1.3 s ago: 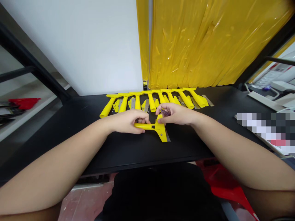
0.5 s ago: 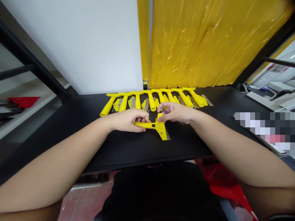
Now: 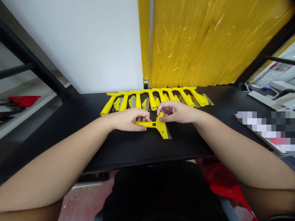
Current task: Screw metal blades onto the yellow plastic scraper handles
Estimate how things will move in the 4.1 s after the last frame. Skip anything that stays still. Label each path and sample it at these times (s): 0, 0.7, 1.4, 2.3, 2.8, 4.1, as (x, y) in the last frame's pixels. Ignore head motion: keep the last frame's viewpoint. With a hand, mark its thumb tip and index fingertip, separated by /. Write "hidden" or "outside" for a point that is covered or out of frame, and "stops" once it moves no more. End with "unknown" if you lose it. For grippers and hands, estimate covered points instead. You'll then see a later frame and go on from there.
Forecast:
yellow plastic scraper handle: (147, 124) (145, 124) (143, 118) (142, 117) (144, 122) (144, 121)
small red and blue screwdriver: (166, 111) (172, 114) (169, 111) (170, 110) hidden hidden
left hand: (145, 130)/(142, 125) (143, 129)/(142, 125) (144, 124)/(142, 118) (148, 122)/(145, 117) (150, 128)/(146, 122) (149, 127)/(146, 121)
right hand: (160, 123)/(159, 117) (167, 123)/(168, 122) (160, 123)/(159, 110) (162, 118)/(163, 117) (167, 125)/(169, 125) (168, 124)/(166, 125)

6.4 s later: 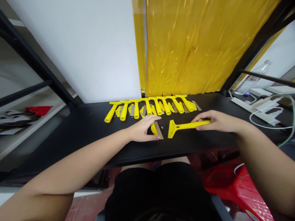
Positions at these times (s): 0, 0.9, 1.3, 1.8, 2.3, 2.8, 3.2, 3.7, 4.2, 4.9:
yellow plastic scraper handle: (188, 126) (158, 134) (173, 133) (174, 131) (173, 130) (174, 130) (175, 129) (174, 130) (175, 130) (185, 119)
small yellow clamp plate: (153, 129) hidden hidden hidden hidden (98, 116) (99, 115) stops
metal scraper blade: (159, 130) hidden hidden hidden hidden (101, 115) (102, 115) stops
small silver screws: (162, 128) (115, 127) (97, 127) (100, 123) (103, 119) (105, 117) (105, 117) hidden hidden hidden
left hand: (159, 139)/(162, 119) (124, 143)/(130, 132) (90, 139)/(95, 127) (100, 122)/(101, 115) (106, 113)/(109, 108) (97, 107)/(100, 104) (100, 109)/(100, 107) (98, 112)/(98, 109) (98, 115)/(97, 113) (95, 113)/(93, 110)
right hand: (195, 129)/(192, 124) (165, 139)/(162, 134) (180, 138)/(177, 133) (180, 137)/(179, 131) (180, 135)/(179, 130) (181, 136)/(181, 130) (181, 136)/(182, 130) (181, 136)/(181, 132) (183, 136)/(182, 131) (197, 125)/(192, 124)

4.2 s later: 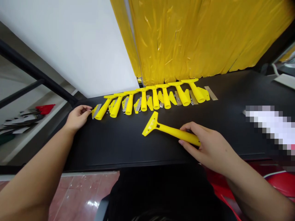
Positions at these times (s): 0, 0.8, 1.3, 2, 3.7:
yellow plastic scraper handle: (171, 131) (184, 117) (131, 106) hidden (85, 114)
small red and blue screwdriver: hidden hidden hidden (210, 91) (202, 91)
left hand: (92, 111)/(92, 109) (88, 110)/(87, 106) (138, 130)/(144, 113) unknown
right hand: (182, 140)/(182, 133) (202, 129)/(195, 125) (160, 116)/(161, 111) (203, 51)/(203, 65) (189, 69)/(198, 75)

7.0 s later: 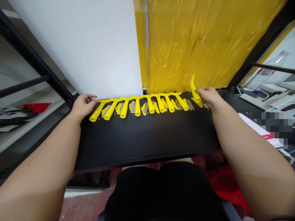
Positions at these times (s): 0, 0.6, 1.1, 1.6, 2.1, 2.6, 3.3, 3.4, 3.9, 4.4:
yellow plastic scraper handle: (196, 95) (160, 130) (168, 129) (156, 144) (153, 126) (151, 124) (147, 123) (146, 123) (144, 123) (143, 124)
small yellow clamp plate: hidden (196, 102) (197, 102) (202, 103) (203, 103) (202, 112) (168, 124) (165, 124) (195, 123) (195, 122)
metal scraper blade: hidden (201, 103) (204, 103) (204, 105) (205, 108) (205, 110) (171, 123) (168, 123) (172, 126) (172, 126)
left hand: (97, 101)/(96, 98) (127, 105)/(129, 106) (157, 134)/(169, 131) (151, 137)/(162, 146) (143, 130)/(151, 136) (143, 129)/(150, 133) (139, 127)/(143, 130) (139, 127)/(143, 130) (141, 127)/(144, 127) (142, 127)/(145, 124)
right hand: (193, 91)/(197, 92) (173, 133)/(168, 129) (197, 99)/(201, 99) (200, 104)/(203, 102) (200, 104)/(202, 102) (200, 111)/(201, 110) (170, 126)/(169, 125) (168, 125)/(168, 124) (195, 117)/(194, 117) (197, 109)/(195, 108)

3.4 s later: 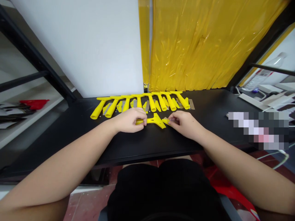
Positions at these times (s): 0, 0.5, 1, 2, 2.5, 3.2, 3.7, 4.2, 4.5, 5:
yellow plastic scraper handle: (147, 121) (146, 121) (145, 122) (144, 119) (144, 120) (142, 117) (146, 110) (148, 112) (144, 112) (144, 112)
small yellow clamp plate: (168, 122) (197, 121) stops
metal scraper blade: (171, 121) (174, 124) (174, 124) (179, 124) (188, 147) (161, 104) (162, 106) (164, 106) (158, 109) (157, 109)
small red and blue screwdriver: hidden (202, 114) (205, 114) (212, 115) stops
left hand: (142, 125)/(145, 127) (144, 125)/(147, 125) (145, 125)/(147, 122) (143, 120)/(149, 116) (143, 121)/(151, 117) (147, 122)/(149, 114) (150, 114)/(153, 107) (155, 112)/(162, 106) (151, 113)/(157, 109) (150, 113)/(155, 110)
right hand: (170, 123)/(169, 122) (196, 116)/(195, 115) (198, 108)/(196, 107) (187, 131)/(183, 132) (203, 149)/(196, 146) (158, 110)/(163, 108) (159, 112)/(162, 110) (161, 112)/(164, 110) (182, 102)/(183, 102) (188, 118)/(189, 115)

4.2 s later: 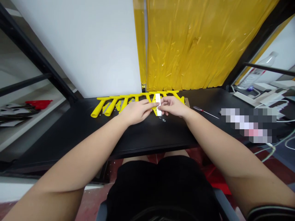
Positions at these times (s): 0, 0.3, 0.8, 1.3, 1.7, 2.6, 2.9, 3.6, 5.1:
small yellow clamp plate: (190, 118) (190, 118) (190, 118) (179, 111) (163, 99) (155, 104) stops
metal scraper blade: (158, 104) (154, 107) (153, 107) (152, 107) (152, 104) (154, 109) (154, 110) (155, 110) (159, 109)
left hand: (151, 110)/(158, 105) (147, 111)/(153, 107) (146, 111)/(151, 108) (146, 111)/(152, 107) (146, 110)/(151, 106) (148, 109)/(151, 106) (147, 110)/(149, 106) (148, 110)/(153, 106) (150, 111)/(155, 112)
right hand: (156, 110)/(159, 108) (176, 100)/(178, 100) (182, 116)/(183, 113) (177, 111)/(171, 104) (158, 98)/(168, 97) (155, 102)/(157, 103) (155, 102)/(157, 104) (155, 102)/(157, 102) (156, 101)/(159, 101)

